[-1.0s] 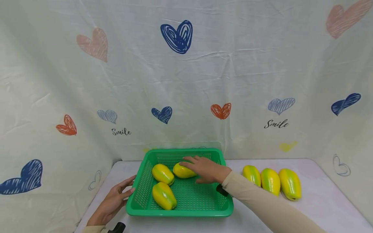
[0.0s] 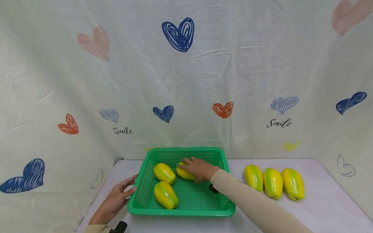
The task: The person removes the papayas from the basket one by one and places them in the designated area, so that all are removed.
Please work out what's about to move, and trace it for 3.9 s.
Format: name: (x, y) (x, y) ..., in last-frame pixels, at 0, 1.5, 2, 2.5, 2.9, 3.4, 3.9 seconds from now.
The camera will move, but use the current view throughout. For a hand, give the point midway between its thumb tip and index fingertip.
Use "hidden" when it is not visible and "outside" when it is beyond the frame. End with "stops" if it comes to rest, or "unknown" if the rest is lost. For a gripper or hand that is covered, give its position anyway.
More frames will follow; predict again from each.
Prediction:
yellow-green papaya: (186, 171) (194, 184) (197, 180) (208, 170) (223, 166) (241, 175) (251, 191)
right hand: (184, 177) (192, 186) (195, 181) (207, 173) (224, 168) (243, 177) (253, 194)

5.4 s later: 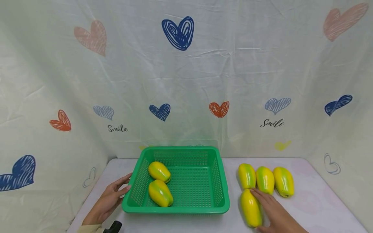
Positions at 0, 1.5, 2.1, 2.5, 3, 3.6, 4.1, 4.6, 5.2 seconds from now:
right hand: (251, 213) (229, 195) (198, 186) (181, 187) (169, 192) (161, 197) (158, 200) (158, 199) (163, 194)

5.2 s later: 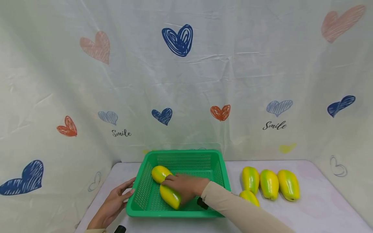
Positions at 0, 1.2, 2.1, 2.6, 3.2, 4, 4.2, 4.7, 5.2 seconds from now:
yellow-green papaya: (171, 196) (232, 179) (270, 193) (280, 209) (281, 218) (275, 213) (273, 212) stops
right hand: (167, 198) (231, 180) (268, 197) (276, 213) (275, 224) (273, 220) (273, 220) (271, 215) (250, 199)

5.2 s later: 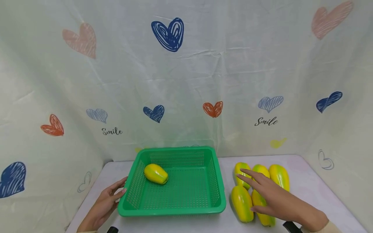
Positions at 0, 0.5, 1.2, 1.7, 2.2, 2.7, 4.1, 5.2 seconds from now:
yellow-green papaya: (156, 174) (156, 174) (156, 174) (156, 174) (156, 174) (156, 174) (156, 175) (160, 181)
right hand: (242, 194) (225, 185) (194, 179) (180, 180) (170, 179) (165, 179) (154, 177) (156, 184)

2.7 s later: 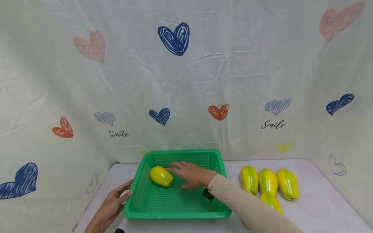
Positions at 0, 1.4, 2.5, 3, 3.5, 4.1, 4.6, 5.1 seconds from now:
yellow-green papaya: (161, 177) (162, 178) (166, 183) (167, 187) (169, 188) (171, 191) (174, 193) (180, 195)
right hand: (171, 182) (160, 180) (161, 186) (163, 190) (165, 191) (166, 195) (170, 198) (177, 199)

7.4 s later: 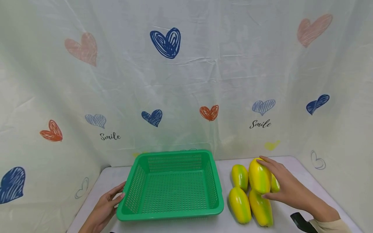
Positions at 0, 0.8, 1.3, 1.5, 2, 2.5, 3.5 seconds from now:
yellow-green papaya: (259, 176) (279, 189) (284, 198) (285, 203) (286, 211) (282, 210) (281, 207)
right hand: (258, 180) (278, 194) (282, 204) (285, 208) (283, 216) (277, 217) (282, 212)

